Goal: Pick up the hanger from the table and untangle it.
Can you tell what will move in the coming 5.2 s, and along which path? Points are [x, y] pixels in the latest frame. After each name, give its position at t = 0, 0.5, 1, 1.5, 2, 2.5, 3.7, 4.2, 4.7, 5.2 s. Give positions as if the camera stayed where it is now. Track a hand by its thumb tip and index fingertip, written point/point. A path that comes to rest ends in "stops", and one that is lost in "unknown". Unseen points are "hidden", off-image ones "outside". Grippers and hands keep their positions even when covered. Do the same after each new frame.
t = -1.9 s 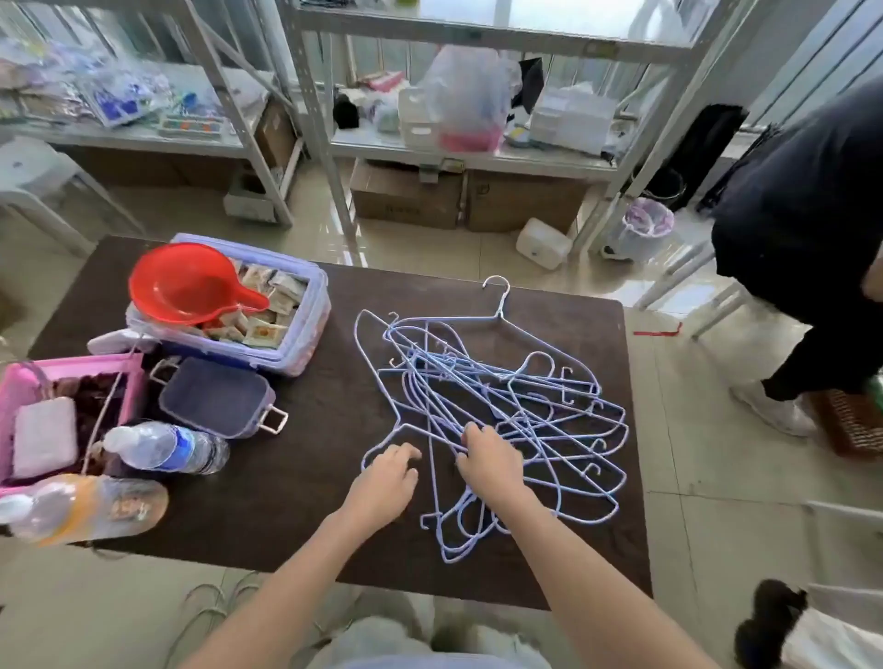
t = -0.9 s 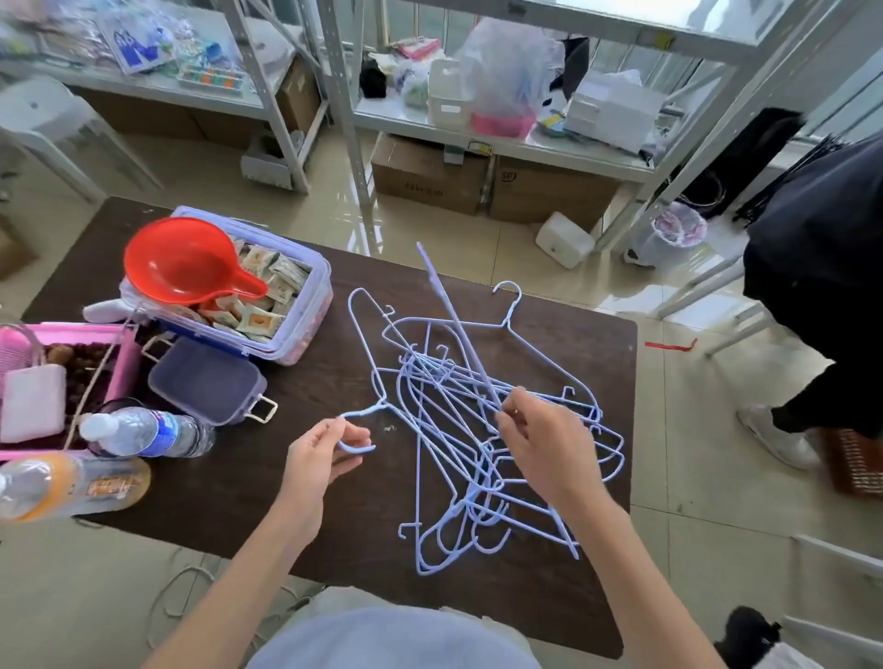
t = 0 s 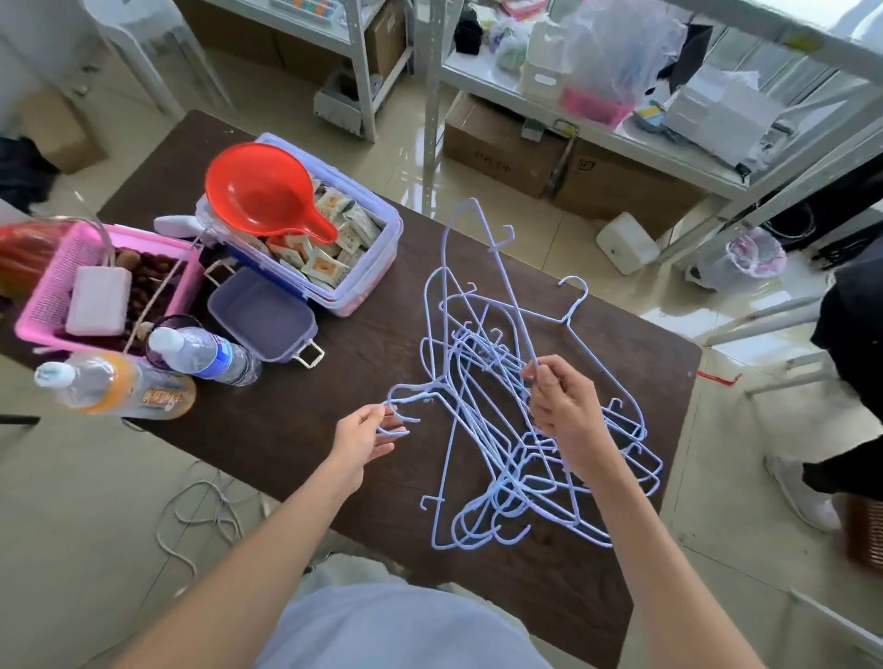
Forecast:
stack of light blue hangers: [462, 379] [449, 386] [455, 389] [425, 409] [443, 424] [450, 411] [467, 367] [443, 411] [384, 414] [374, 418]
left hand: [380, 410]/[393, 413] [357, 405]/[381, 427] [367, 419]/[373, 434] [325, 405]/[315, 430] [455, 386]/[480, 414] [418, 463]/[420, 471] [422, 402]/[444, 413] [414, 467]/[401, 453] [330, 447]/[334, 465] [325, 447]/[330, 465]
right hand: [539, 369]/[525, 379] [493, 393]/[479, 397] [494, 400]/[504, 385] [575, 482]/[575, 476] [417, 453]/[418, 415] [530, 409]/[524, 416] [508, 405]/[503, 411] [466, 432]/[469, 441] [484, 448]/[481, 457] [529, 499]/[531, 482]

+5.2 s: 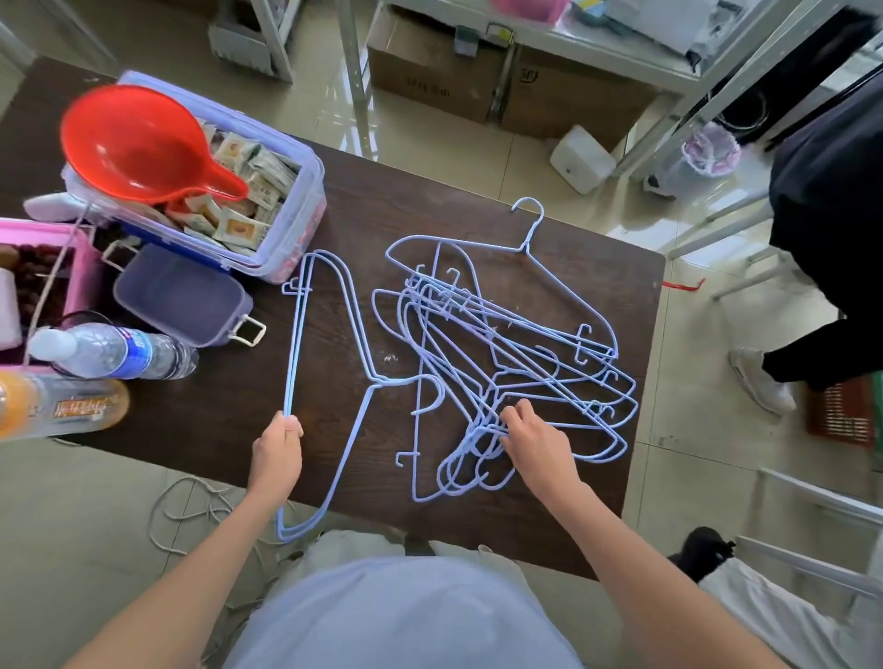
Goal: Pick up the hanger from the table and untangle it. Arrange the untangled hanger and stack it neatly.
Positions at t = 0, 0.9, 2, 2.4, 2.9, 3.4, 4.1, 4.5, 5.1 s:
pair of light blue hangers: [510, 393] [449, 245] [355, 400] [355, 397] hidden hidden hidden hidden hidden
small bunch of light blue hangers: [508, 366] [508, 366] [508, 366] [508, 366] [508, 360] [516, 358] [519, 362] [539, 387] [445, 415]
left hand: [287, 426]/[297, 443] [306, 412]/[317, 426] [315, 418]/[300, 432] [314, 405]/[295, 417] [302, 406]/[290, 433] [302, 406]/[286, 431] [463, 385]/[460, 321] [504, 338]/[482, 339] [474, 341]/[463, 342]
right hand: [508, 439]/[509, 421] [510, 313]/[500, 335] [386, 390]/[395, 406] [389, 394]/[390, 423] [520, 420]/[528, 384] [539, 409]/[539, 401] [560, 383]/[561, 388] [576, 377]/[575, 391] [470, 369]/[465, 393]

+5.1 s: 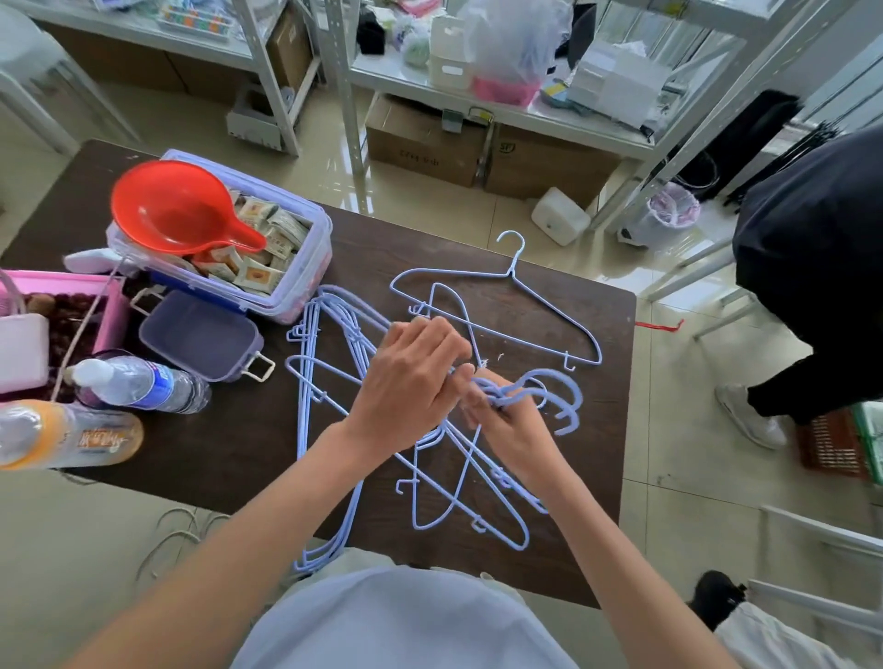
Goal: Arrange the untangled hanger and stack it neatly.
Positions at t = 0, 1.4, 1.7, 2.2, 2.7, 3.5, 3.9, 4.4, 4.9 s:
small bunch of light blue hangers: [441, 421] [449, 434] [440, 438] [406, 414] [409, 403] [420, 421] [438, 427] [383, 405] [333, 418]
left hand: [464, 356]/[455, 359] [485, 393]/[480, 387] [383, 392]/[350, 372] [304, 371]/[344, 399] [296, 353]/[323, 372] [360, 368]/[375, 392] [415, 424]/[405, 408] [341, 413]/[340, 414] [299, 414]/[287, 413]
right hand: [461, 382]/[458, 404] [462, 413]/[461, 437] [487, 371]/[456, 440] [451, 369]/[430, 424] [487, 362]/[441, 403] [476, 381]/[458, 382] [484, 400]/[457, 412] [436, 397]/[410, 412] [388, 404]/[360, 428]

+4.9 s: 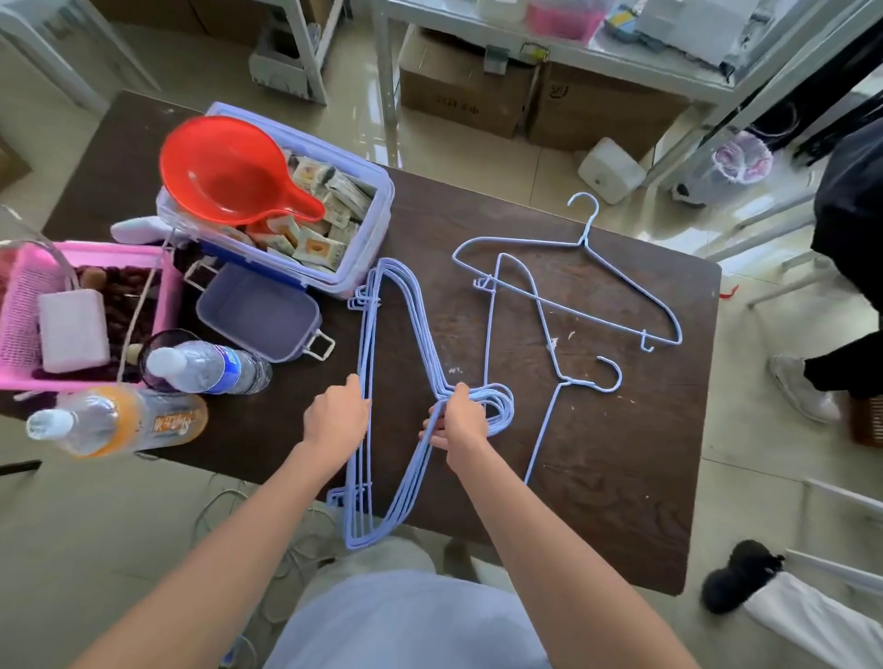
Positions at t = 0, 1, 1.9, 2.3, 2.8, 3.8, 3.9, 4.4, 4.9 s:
light blue hanger: [520, 377] [520, 377] [518, 380] [523, 401] [528, 415] [626, 422] [612, 388] [508, 384] [535, 404]
light blue hanger: [574, 279] [574, 279] [574, 279] [574, 279] [574, 279] [555, 372] [544, 397] [546, 415] [535, 413]
left hand: [365, 396]/[352, 394] [373, 431]/[359, 425] [356, 433]/[347, 421] [351, 430]/[344, 424] [493, 338]/[487, 321] [498, 334]/[485, 332] [487, 337]/[477, 338] [455, 330]/[474, 330] [504, 357]/[495, 357]
right hand: [457, 388]/[429, 413] [477, 405]/[461, 388] [571, 355]/[594, 355] [575, 409]/[589, 413] [590, 446]/[597, 444] [730, 457]/[730, 452] [710, 411]/[705, 406] [579, 369]/[567, 370] [600, 393]/[593, 378]

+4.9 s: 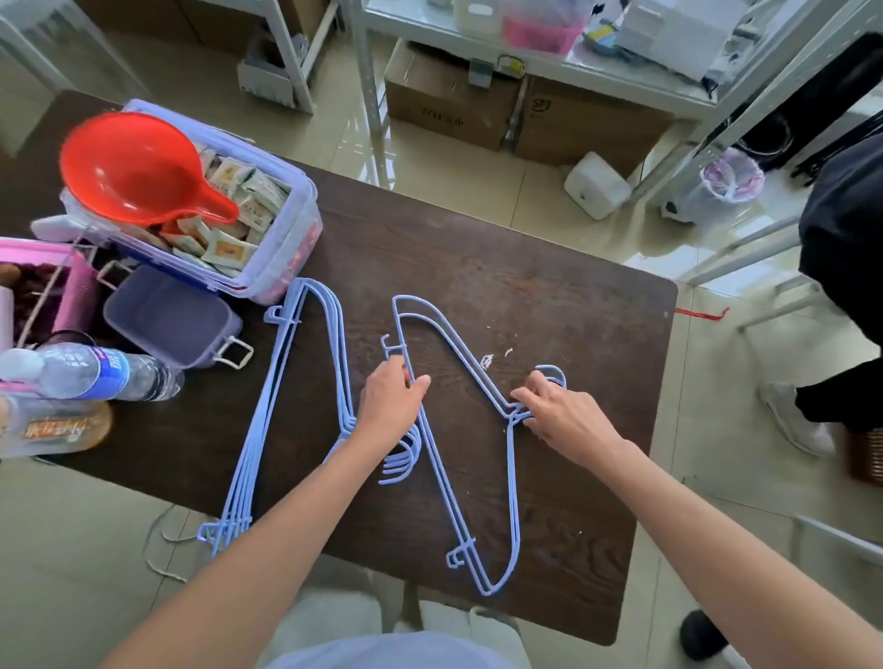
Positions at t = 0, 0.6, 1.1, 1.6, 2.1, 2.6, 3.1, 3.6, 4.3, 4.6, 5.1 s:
stack of light blue hangers: [304, 421] [304, 421] [304, 421] [304, 421] [304, 421] [304, 421] [304, 421] [303, 429] [352, 420] [397, 403] [395, 399]
light blue hanger: [465, 425] [477, 441] [489, 453] [519, 433] [371, 422] [322, 301] [291, 440] [300, 437] hidden hidden hidden
light blue hanger: [466, 435] [472, 446] [486, 453] [519, 430] [379, 419] [346, 306] [308, 436] [311, 436] hidden hidden hidden
left hand: [422, 373]/[416, 373] [405, 453]/[414, 463] [460, 491]/[440, 498] [474, 463]/[472, 464] [313, 435]/[308, 448] [112, 277]/[194, 283] [246, 398]/[248, 398] [252, 419]/[242, 417] [297, 425]/[299, 418] [356, 387]/[348, 382] [354, 403]/[338, 401]
right hand: [532, 416]/[524, 400] [535, 436]/[538, 420] [548, 449]/[549, 443] [580, 429]/[582, 426] [430, 415]/[436, 415] [360, 384]/[383, 408] [354, 434]/[371, 433] [363, 450]/[362, 451] [424, 432]/[413, 433] [448, 421]/[452, 401] [410, 433]/[419, 450]

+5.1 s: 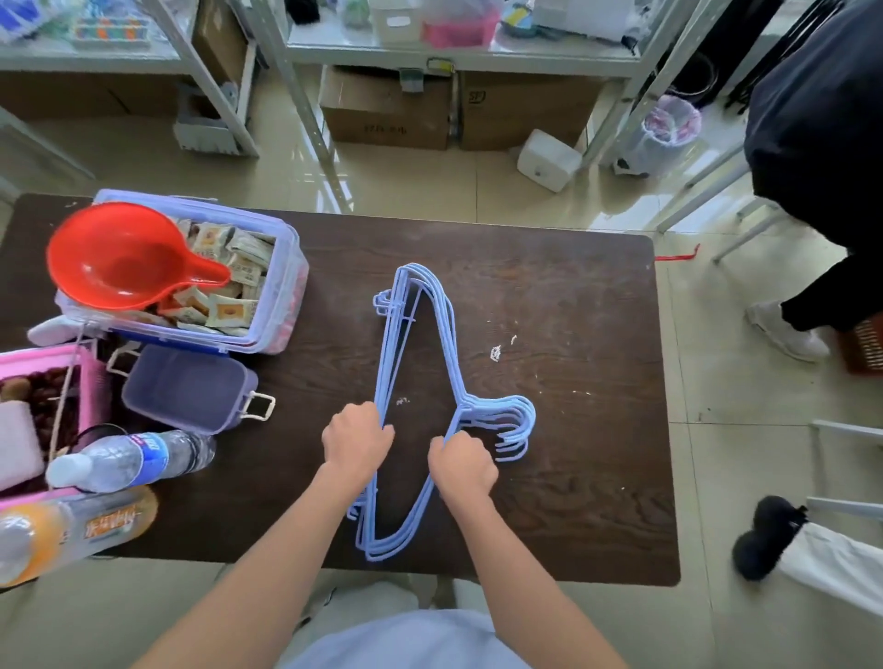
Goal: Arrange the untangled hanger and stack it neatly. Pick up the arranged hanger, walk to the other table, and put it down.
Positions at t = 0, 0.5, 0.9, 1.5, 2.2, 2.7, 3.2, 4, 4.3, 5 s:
stack of light blue hangers: [418, 410] [422, 411] [430, 419] [445, 440] [451, 432] [465, 422] [552, 418] [772, 599] [846, 651] outside
left hand: [383, 423]/[368, 425] [381, 435]/[378, 432] [392, 450]/[387, 450] [410, 356]/[430, 367] [409, 379]/[439, 418] [444, 415]/[446, 449] [509, 386]/[511, 450] [788, 555]/[735, 604] [880, 614]/[810, 643] outside
right hand: [442, 438]/[455, 452] [440, 450]/[448, 461] [455, 455]/[454, 464] [470, 478]/[458, 482] [472, 467]/[467, 473] [524, 408]/[488, 435] [625, 432]/[563, 455] outside/[772, 659] outside outside

